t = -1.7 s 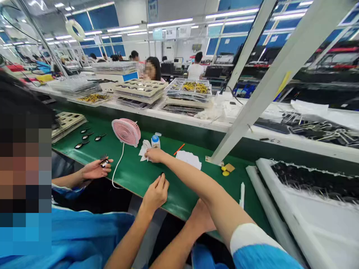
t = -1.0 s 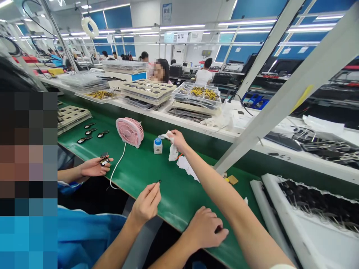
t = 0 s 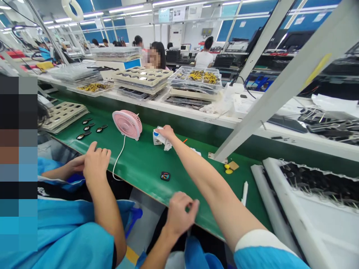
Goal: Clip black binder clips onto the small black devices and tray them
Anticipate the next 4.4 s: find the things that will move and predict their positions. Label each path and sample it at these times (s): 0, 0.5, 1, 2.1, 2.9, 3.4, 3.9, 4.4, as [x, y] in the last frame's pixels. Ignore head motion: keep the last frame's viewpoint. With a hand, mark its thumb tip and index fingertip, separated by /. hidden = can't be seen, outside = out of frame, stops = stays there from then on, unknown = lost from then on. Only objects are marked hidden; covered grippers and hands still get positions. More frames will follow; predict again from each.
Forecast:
white wiping cloth: [165, 140] [186, 162] [221, 248] [229, 247] [229, 246] [222, 237] [219, 230] [220, 239]
small black device: [165, 176] [165, 175] [183, 197] [197, 207] [200, 210] [205, 215] [206, 219] [200, 214]
left hand: [191, 197]/[187, 203] [167, 176]/[163, 171] [191, 202]/[182, 194] [201, 205]/[200, 197] [201, 203]/[197, 204] [208, 211]/[204, 207] [215, 222]/[207, 214] [205, 212]/[197, 206]
right hand: [155, 130]/[161, 130] [193, 138]/[190, 144] [233, 220]/[226, 227] [241, 220]/[233, 227] [241, 218]/[234, 226] [227, 217]/[225, 223] [216, 213]/[215, 220] [224, 214]/[220, 225]

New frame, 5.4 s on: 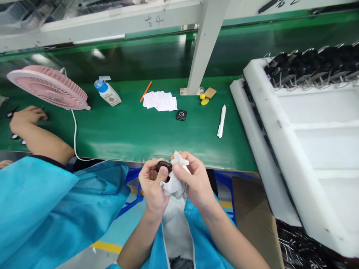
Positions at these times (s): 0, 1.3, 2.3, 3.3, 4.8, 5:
white wiping cloth: [176, 177] [183, 177] [176, 165] [211, 66] [186, 95] [186, 95]
small black device: [164, 166] [170, 172] [161, 160] [145, 159] [163, 149] [162, 143]
left hand: [164, 167]/[160, 163] [172, 173]/[168, 169] [158, 158]/[156, 160] [145, 155]/[145, 153] [170, 152]/[168, 146] [168, 143]/[166, 136]
right hand: [172, 165]/[174, 165] [180, 176]/[184, 174] [168, 165]/[177, 170] [208, 44]/[211, 51] outside outside

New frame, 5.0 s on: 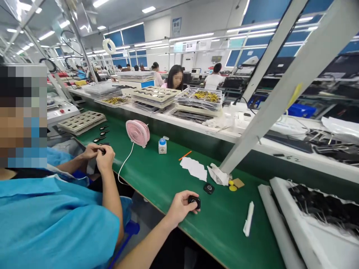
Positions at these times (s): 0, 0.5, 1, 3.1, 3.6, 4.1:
black binder clip: hidden hidden [202, 230] hidden hidden [189, 199]
right hand: [100, 149]/[100, 148] [127, 184]/[129, 186] [165, 212]/[171, 216] outside [120, 152]/[121, 158] [159, 202]/[164, 206]

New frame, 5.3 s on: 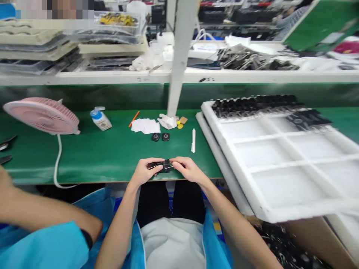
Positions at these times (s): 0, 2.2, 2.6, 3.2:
small black device: [166, 137] [167, 147] [159, 152] [156, 153]
left hand: [161, 167]/[162, 162] [175, 148]/[169, 138] [165, 153]/[160, 145] [161, 152]/[155, 146]

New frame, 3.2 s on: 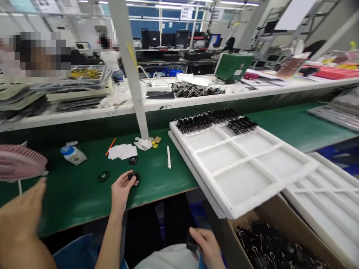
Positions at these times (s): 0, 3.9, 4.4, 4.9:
small black device: [134, 176] [147, 200] [135, 204] [142, 206]
black binder clip: [192, 241] hidden [130, 211] [134, 209]
black binder clip: hidden [182, 230] [154, 191] [150, 201]
left hand: [137, 175]/[133, 170] [143, 201]/[144, 198] [135, 201]/[137, 199] [142, 206]/[144, 197]
right hand: [189, 228]/[201, 249] [185, 229]/[183, 238] [162, 196]/[159, 199] [157, 196]/[157, 207]

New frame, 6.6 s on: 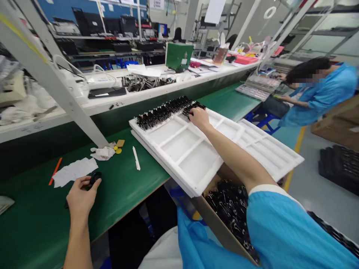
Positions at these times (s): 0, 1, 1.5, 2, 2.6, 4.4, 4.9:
small black device: [94, 179] [103, 200] [112, 201] [111, 205] [93, 213] hidden [89, 215]
black binder clip: [186, 111] hidden hidden [174, 123] [174, 123] hidden hidden
black binder clip: hidden hidden hidden [226, 210] [110, 202] hidden [81, 226]
left hand: [100, 178]/[92, 179] [109, 200]/[99, 196] [114, 201]/[109, 198] [116, 208]/[113, 203] [95, 209]/[96, 206] unknown
right hand: [191, 115]/[190, 114] [229, 115]/[226, 110] unknown

